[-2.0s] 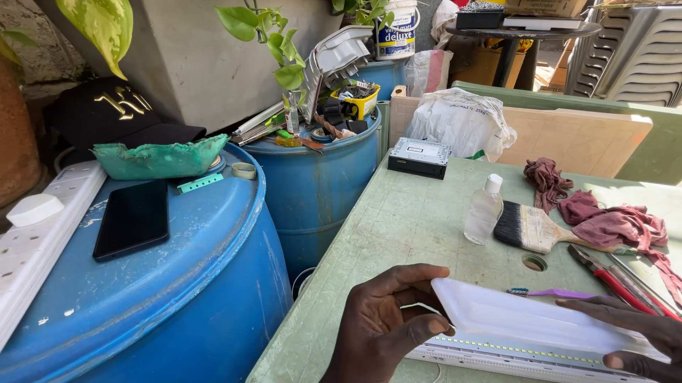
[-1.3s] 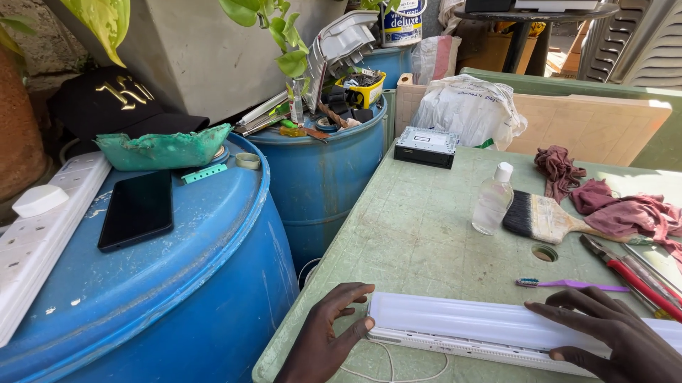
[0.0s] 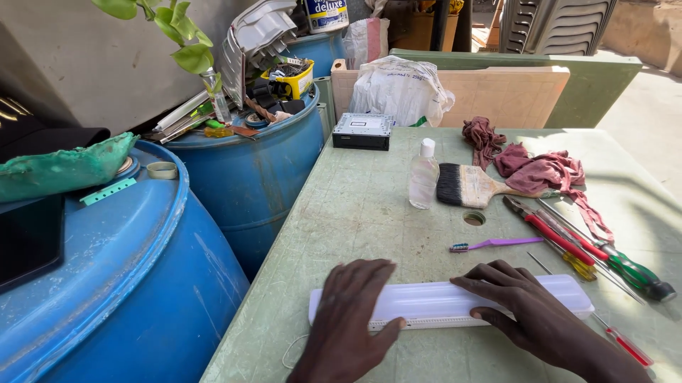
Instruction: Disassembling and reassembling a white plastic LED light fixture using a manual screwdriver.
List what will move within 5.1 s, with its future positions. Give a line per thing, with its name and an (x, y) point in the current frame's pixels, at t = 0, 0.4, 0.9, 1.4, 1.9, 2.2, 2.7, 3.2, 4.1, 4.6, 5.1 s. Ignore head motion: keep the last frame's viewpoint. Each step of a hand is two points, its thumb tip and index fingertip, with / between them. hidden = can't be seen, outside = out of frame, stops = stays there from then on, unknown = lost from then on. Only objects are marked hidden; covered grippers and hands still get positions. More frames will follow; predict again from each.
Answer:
white LED light fixture body: (448, 321) (469, 321) (485, 317) (496, 317) (498, 316) (497, 316) (474, 316) (482, 336) (448, 322) stops
left hand: (404, 322)/(395, 266) (440, 318)/(438, 285) (472, 320)/(466, 280) (470, 320)/(467, 279) (480, 318)/(474, 280) (478, 319)/(473, 279) (508, 328)/(491, 285) (466, 336)/(455, 271) (348, 332)/(332, 274) (333, 331)/(326, 288) (328, 310)/(328, 269)
right hand: (469, 311)/(448, 283) (472, 317)/(454, 284) (477, 312)/(466, 270) (572, 281)/(565, 297) (575, 285)/(559, 284) (575, 286)/(562, 286) (577, 285)/(561, 280) (577, 296)/(571, 262) (512, 340)/(501, 275) (488, 323)/(465, 281) (544, 325)/(533, 281)

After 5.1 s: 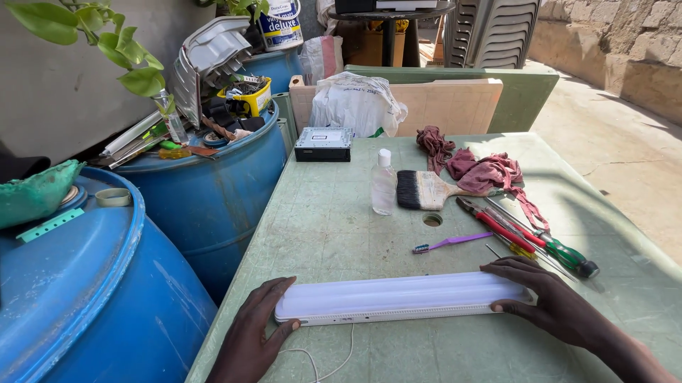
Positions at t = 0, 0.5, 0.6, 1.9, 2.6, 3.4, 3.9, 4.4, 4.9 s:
translucent white diffuser cover: (407, 293) (403, 292) (401, 291) (397, 277) stops
white LED light fixture body: (407, 313) (404, 312) (403, 312) (399, 296) stops
left hand: (297, 321)/(294, 280) (310, 319)/(310, 280) (310, 319)/(308, 281) (314, 301)/(305, 263) (318, 303)/(305, 262) (317, 300)/(321, 264) (325, 306)/(311, 262) (331, 304)/(315, 270) (372, 308)/(351, 272)
right hand: (493, 308)/(481, 269) (492, 303)/(479, 268) (492, 302)/(478, 268) (480, 294)/(470, 254) (480, 292)/(470, 251) (481, 296)/(472, 254) (476, 305)/(471, 252) (477, 297)/(473, 259) (469, 306)/(468, 254)

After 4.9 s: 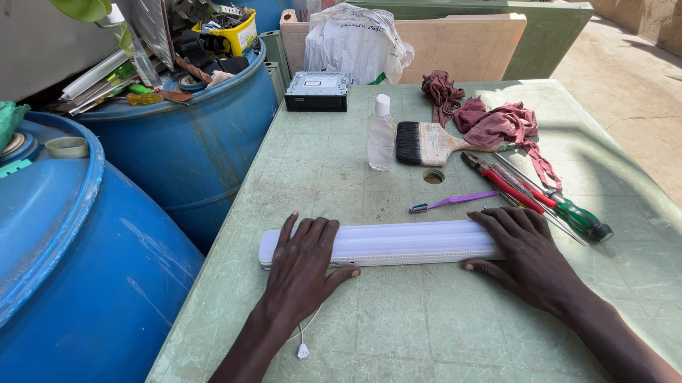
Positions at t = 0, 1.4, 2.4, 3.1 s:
translucent white diffuser cover: (388, 239) (387, 212) (379, 233) (387, 232)
white LED light fixture body: (388, 259) (390, 228) (388, 218) (386, 220)
left hand: (361, 269)/(339, 232) (384, 246)/(375, 208) (354, 231)/(338, 206) (347, 231)/(336, 203)
right hand: (465, 269)/(469, 214) (408, 244)/(409, 209) (384, 229)/(384, 200) (354, 237)/(359, 207)

